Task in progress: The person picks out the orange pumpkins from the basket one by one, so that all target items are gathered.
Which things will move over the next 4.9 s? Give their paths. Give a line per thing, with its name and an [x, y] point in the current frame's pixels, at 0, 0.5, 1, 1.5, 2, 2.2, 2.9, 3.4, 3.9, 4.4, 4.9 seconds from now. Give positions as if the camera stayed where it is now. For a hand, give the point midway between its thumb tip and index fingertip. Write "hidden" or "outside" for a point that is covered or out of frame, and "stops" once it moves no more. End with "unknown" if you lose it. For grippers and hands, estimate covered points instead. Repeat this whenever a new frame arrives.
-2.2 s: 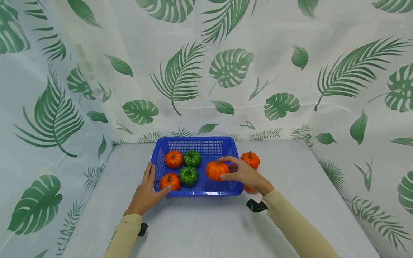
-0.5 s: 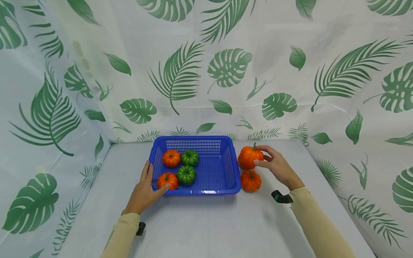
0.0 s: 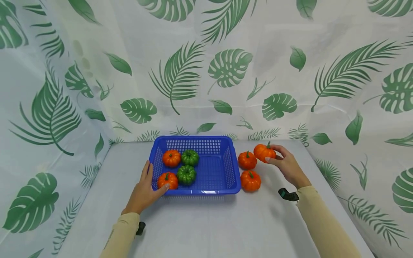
orange toy pumpkin: [265, 153] [269, 155] [269, 160] [268, 161] stops
right hand: [273, 152] [277, 153] [278, 159] [276, 160] [274, 163] [275, 163] [277, 158] [289, 149] [292, 141] [283, 136] [270, 133]

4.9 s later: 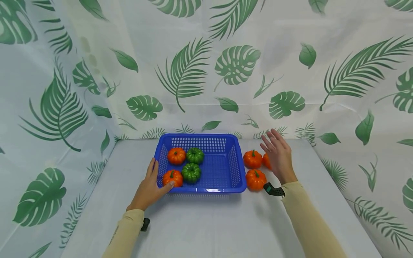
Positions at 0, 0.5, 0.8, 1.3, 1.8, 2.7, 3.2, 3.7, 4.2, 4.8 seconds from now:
right hand: [277, 132] [260, 129] [248, 130] [222, 137] [204, 146] [183, 164] [178, 169] [177, 175] stops

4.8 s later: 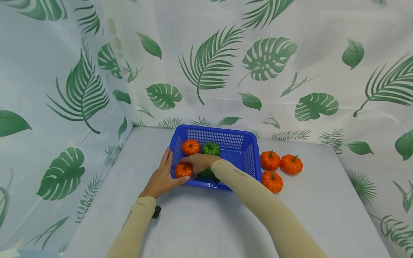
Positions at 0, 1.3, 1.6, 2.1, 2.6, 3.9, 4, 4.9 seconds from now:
orange toy pumpkin: [184, 171] [186, 164] [189, 162] [197, 160] [208, 160] [240, 159] [243, 159] [273, 160]
right hand: [190, 171] [193, 164] [196, 161] [202, 159] [214, 159] [246, 159] [249, 158] [280, 158]

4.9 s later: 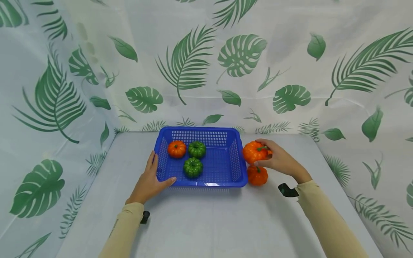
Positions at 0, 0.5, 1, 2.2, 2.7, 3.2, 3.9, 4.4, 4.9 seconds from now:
orange toy pumpkin: [255, 153] [274, 156] [281, 162] [281, 173] stops
right hand: [261, 151] [278, 155] [284, 161] [287, 172] [286, 172] [288, 169] [290, 149] [267, 135] [237, 132]

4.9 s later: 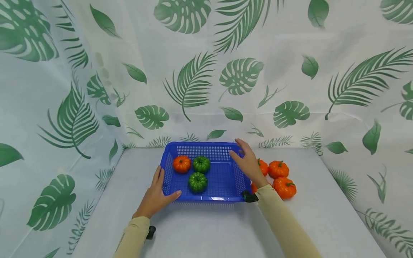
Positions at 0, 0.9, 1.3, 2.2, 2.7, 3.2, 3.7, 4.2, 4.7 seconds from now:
right hand: [240, 145] [209, 146] [196, 149] [183, 156] [182, 161] [184, 162] [184, 161] [184, 158] [188, 155]

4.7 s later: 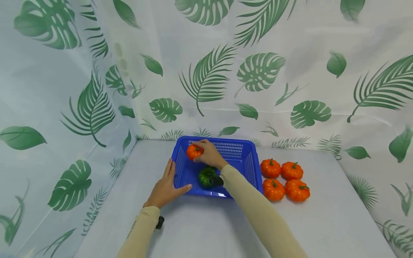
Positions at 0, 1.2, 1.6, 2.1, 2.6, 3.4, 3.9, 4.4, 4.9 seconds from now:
small orange toy pumpkin: [196, 152] [222, 153] [234, 152] [249, 153] [267, 154] [297, 158] [316, 166] [318, 179] [316, 182]
right hand: [200, 151] [226, 152] [238, 152] [253, 153] [271, 153] [302, 157] [323, 163] [326, 179] [323, 182]

